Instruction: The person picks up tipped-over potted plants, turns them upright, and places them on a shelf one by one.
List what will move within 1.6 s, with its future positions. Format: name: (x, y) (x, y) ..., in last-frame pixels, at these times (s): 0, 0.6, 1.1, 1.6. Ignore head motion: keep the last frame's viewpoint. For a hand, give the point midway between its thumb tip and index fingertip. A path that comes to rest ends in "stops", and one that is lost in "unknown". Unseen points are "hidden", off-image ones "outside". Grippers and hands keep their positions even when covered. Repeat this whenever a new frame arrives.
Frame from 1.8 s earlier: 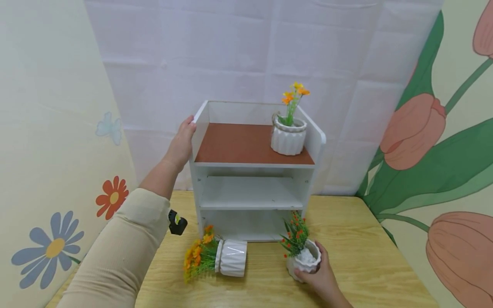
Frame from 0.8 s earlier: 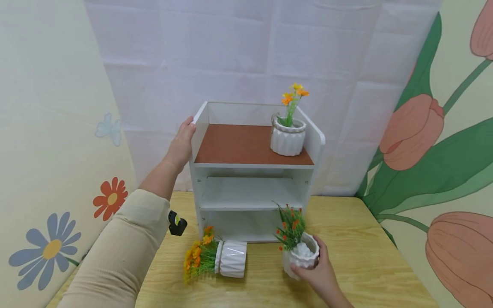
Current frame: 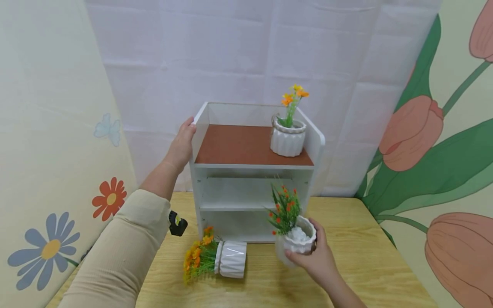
white ribbed pot with green grass and small red-orange flowers: (295, 237) (292, 219) (290, 197) (283, 179)
right hand: (289, 234) (287, 215) (286, 193) (280, 175)

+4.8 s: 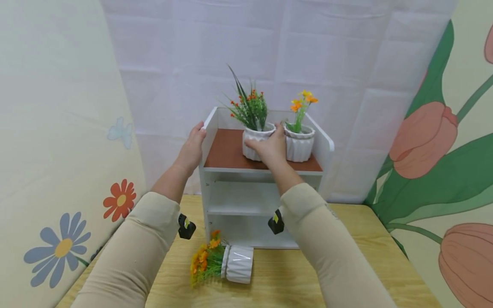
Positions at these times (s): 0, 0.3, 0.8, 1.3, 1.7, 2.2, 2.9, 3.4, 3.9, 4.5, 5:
right hand: (252, 130) (252, 131) (252, 131) (253, 131) (254, 130) (257, 130) (259, 137) (254, 147) (247, 161) (236, 186) (228, 209)

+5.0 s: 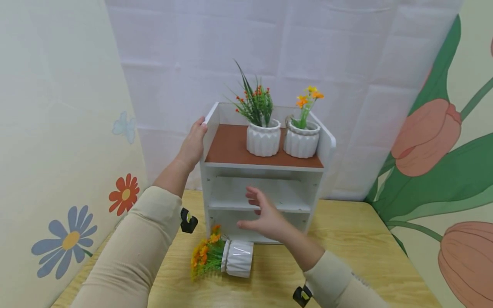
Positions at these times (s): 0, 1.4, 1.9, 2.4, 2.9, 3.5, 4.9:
white ribbed pot with bushy yellow and orange flowers: (226, 257) (226, 257) (227, 257) (227, 257) (227, 257) (233, 254) (252, 254)
right hand: (233, 204) (220, 247) (219, 251) (218, 255) (217, 256) (224, 252) (246, 253)

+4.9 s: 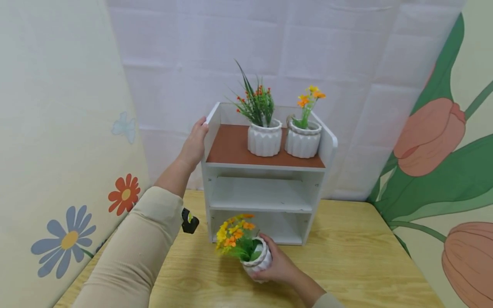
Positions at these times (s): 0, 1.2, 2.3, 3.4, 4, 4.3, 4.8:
white ribbed pot with bushy yellow and orange flowers: (253, 254) (263, 259) (261, 256) (254, 225) (248, 200) (244, 185) (236, 159)
right hand: (247, 253) (256, 258) (254, 255) (247, 222) (240, 198) (237, 184) (230, 157)

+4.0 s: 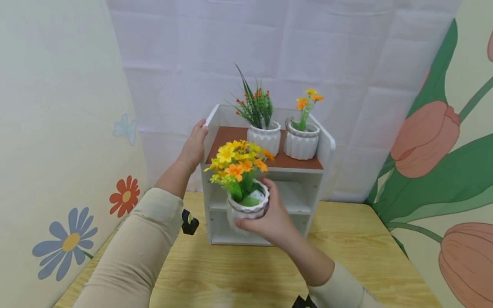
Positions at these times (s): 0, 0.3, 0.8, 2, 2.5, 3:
white ribbed pot with bushy yellow and orange flowers: (247, 200) (244, 186) (236, 160) (225, 134) stops
right hand: (240, 199) (236, 185) (229, 158) (219, 133) stops

